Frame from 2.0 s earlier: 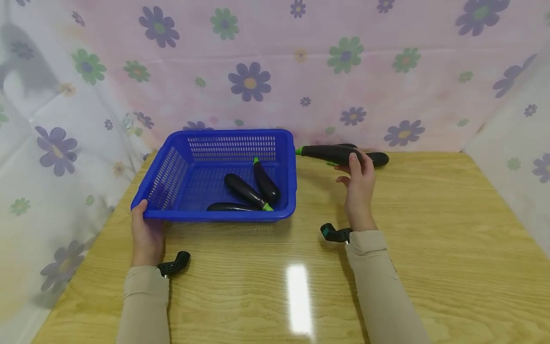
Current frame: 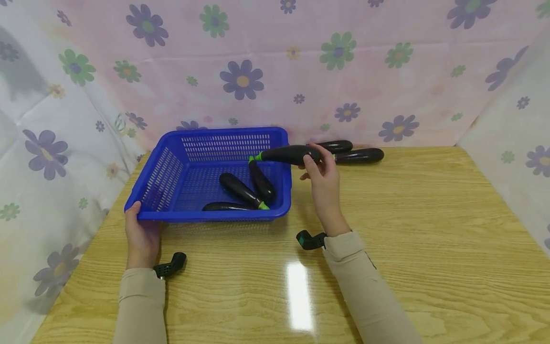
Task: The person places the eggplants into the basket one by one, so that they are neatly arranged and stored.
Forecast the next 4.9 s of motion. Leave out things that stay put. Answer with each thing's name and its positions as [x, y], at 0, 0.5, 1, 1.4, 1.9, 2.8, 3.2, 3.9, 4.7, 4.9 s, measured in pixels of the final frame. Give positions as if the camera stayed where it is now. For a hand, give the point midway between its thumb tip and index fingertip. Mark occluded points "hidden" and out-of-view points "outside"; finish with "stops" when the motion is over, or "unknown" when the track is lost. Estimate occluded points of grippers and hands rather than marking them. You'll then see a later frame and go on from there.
dark purple eggplant with green stem: [289, 155] [279, 159] [276, 162] [274, 163] [272, 163] [238, 175] stops
right hand: [313, 150] [302, 156] [294, 158] [291, 159] [289, 161] [287, 165] [291, 164] [296, 162] [299, 164] [308, 161]

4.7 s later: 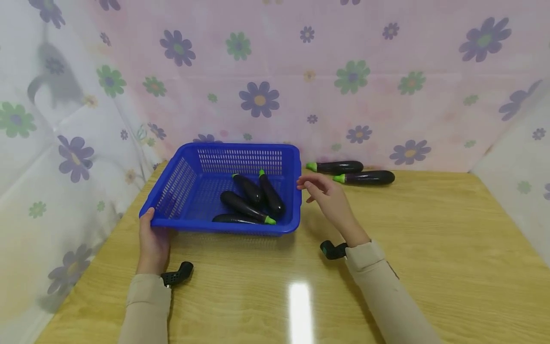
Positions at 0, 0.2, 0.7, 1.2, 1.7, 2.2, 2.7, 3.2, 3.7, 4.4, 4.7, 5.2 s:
dark purple eggplant with green stem: [366, 178] [366, 178] [366, 178] [362, 175] [365, 185] [346, 189] [341, 187] [342, 172] [346, 159] [332, 150] [318, 153] [296, 164]
right hand: [309, 180] [318, 177] [358, 172] [375, 175] [382, 183] [366, 193] [359, 191] [364, 168] [371, 157] [358, 152] [345, 153] [320, 160]

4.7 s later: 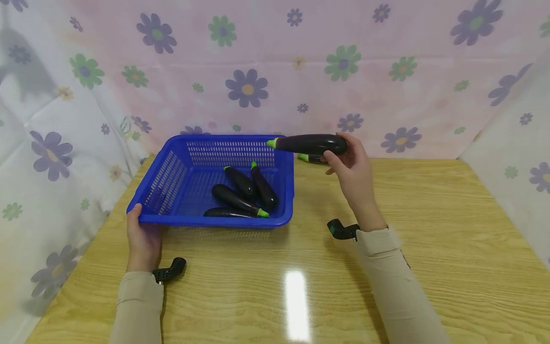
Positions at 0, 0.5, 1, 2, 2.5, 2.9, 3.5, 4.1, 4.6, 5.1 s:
dark purple eggplant with green stem: [309, 144] [287, 156] [272, 164] [247, 190] [246, 192] [244, 192] [242, 189] [244, 193] stops
right hand: [337, 143] [311, 151] [294, 160] [264, 185] [262, 187] [260, 189] [258, 196] [260, 198] [262, 198] [270, 192]

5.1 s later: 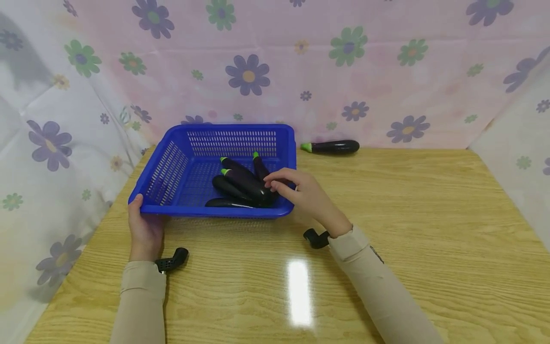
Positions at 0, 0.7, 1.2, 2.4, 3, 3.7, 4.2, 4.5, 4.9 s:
dark purple eggplant with green stem: [333, 147] [333, 147] [333, 147] [330, 147] [319, 155] [316, 172] [332, 160] [333, 157] [329, 143]
right hand: [272, 184] [309, 160] [341, 153] [353, 145] [342, 157] [342, 171] [357, 166] [360, 161] [355, 148]

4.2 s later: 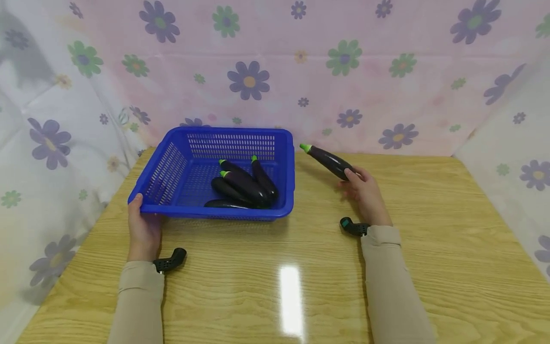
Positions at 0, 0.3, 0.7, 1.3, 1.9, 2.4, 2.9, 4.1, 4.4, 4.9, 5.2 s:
dark purple eggplant with green stem: [330, 162] [331, 160] [327, 146] [316, 138] [289, 144] [265, 156] [256, 167] [242, 183] [241, 190] [208, 191] [208, 191]
right hand: [352, 169] [354, 165] [350, 152] [340, 144] [310, 149] [287, 160] [274, 167] [255, 184] [252, 188] stops

